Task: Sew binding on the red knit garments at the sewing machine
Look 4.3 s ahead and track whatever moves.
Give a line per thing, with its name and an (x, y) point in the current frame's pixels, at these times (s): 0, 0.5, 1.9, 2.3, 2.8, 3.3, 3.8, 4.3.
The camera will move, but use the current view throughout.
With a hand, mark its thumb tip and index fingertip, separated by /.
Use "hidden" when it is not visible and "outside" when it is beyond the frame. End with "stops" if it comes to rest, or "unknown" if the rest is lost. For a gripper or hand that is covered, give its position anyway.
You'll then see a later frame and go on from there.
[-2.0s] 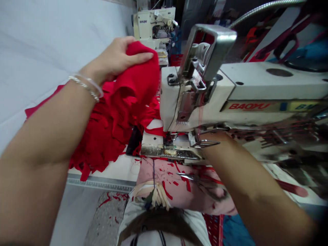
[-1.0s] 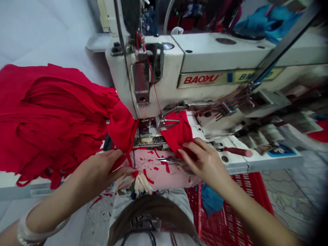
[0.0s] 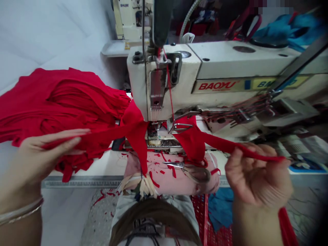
red knit garment: (134, 127) (133, 125) (136, 125) (135, 122) (134, 121) (134, 121) (132, 123) (127, 115)
left hand: (79, 139)/(84, 132) (133, 124)/(139, 125) (144, 147)/(152, 138) (144, 144)/(151, 136) (144, 140)/(152, 135) (145, 142)/(153, 136) (129, 138)/(122, 143) (82, 127)/(99, 129)
right hand: (261, 154)/(244, 156) (163, 149)/(155, 141) (160, 149)/(154, 140) (158, 144)/(153, 136) (158, 141)/(152, 135) (157, 143)/(153, 138) (193, 141)/(201, 143) (177, 152)/(176, 151)

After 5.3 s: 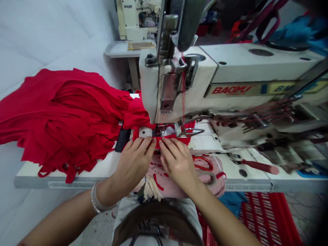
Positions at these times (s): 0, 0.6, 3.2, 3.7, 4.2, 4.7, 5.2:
red knit garment: (137, 116) (137, 116) (143, 122) hidden hidden hidden hidden

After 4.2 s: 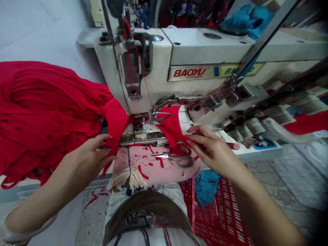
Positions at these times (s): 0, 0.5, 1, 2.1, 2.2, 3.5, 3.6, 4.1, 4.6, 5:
left hand: (115, 158)/(112, 156) (109, 141)/(107, 140) (95, 136)/(99, 132) (132, 135)/(138, 131) (134, 139)/(139, 132) (131, 144)/(138, 133) (131, 143)/(138, 132) (130, 140)/(137, 132) stops
right hand: (190, 143)/(183, 142) (143, 141)/(139, 137) (142, 143)/(138, 136) (148, 141)/(144, 134) (150, 140)/(145, 131) (144, 142)/(140, 133) (144, 141)/(140, 133) (143, 136)/(138, 130) (145, 135)/(139, 128) (142, 143)/(137, 138)

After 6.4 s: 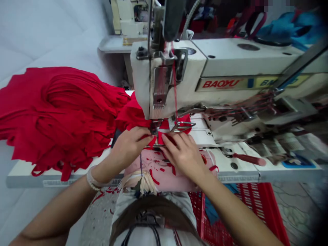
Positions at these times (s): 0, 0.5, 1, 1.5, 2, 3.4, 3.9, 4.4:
red knit garment: (133, 116) (134, 115) (133, 114) (133, 115) (135, 114) (135, 107) (135, 107) hidden
left hand: (151, 141)/(155, 139) (146, 146)/(152, 137) (146, 147)/(153, 138) (146, 144)/(152, 136) (147, 140)/(152, 134) unknown
right hand: (161, 147)/(159, 137) (161, 147)/(155, 137) (160, 149)/(156, 139) (157, 142)/(154, 133) (157, 138)/(152, 132) unknown

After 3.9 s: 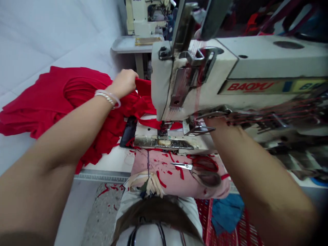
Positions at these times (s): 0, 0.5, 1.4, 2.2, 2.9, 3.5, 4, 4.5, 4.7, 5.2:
red knit garment: hidden (144, 125) (147, 124) (146, 118) (146, 118) (146, 119) (145, 119) (143, 118) (144, 114) (145, 114)

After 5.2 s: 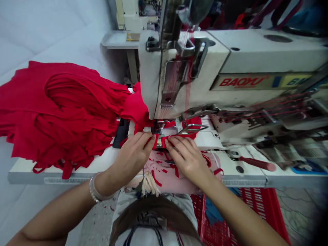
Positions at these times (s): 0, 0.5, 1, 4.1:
left hand: (150, 145)/(155, 139) (150, 147)/(157, 138) (150, 147)/(156, 138) (136, 125)/(131, 124)
right hand: (173, 151)/(166, 144) (170, 152)/(166, 145) (161, 147)/(159, 139) unknown

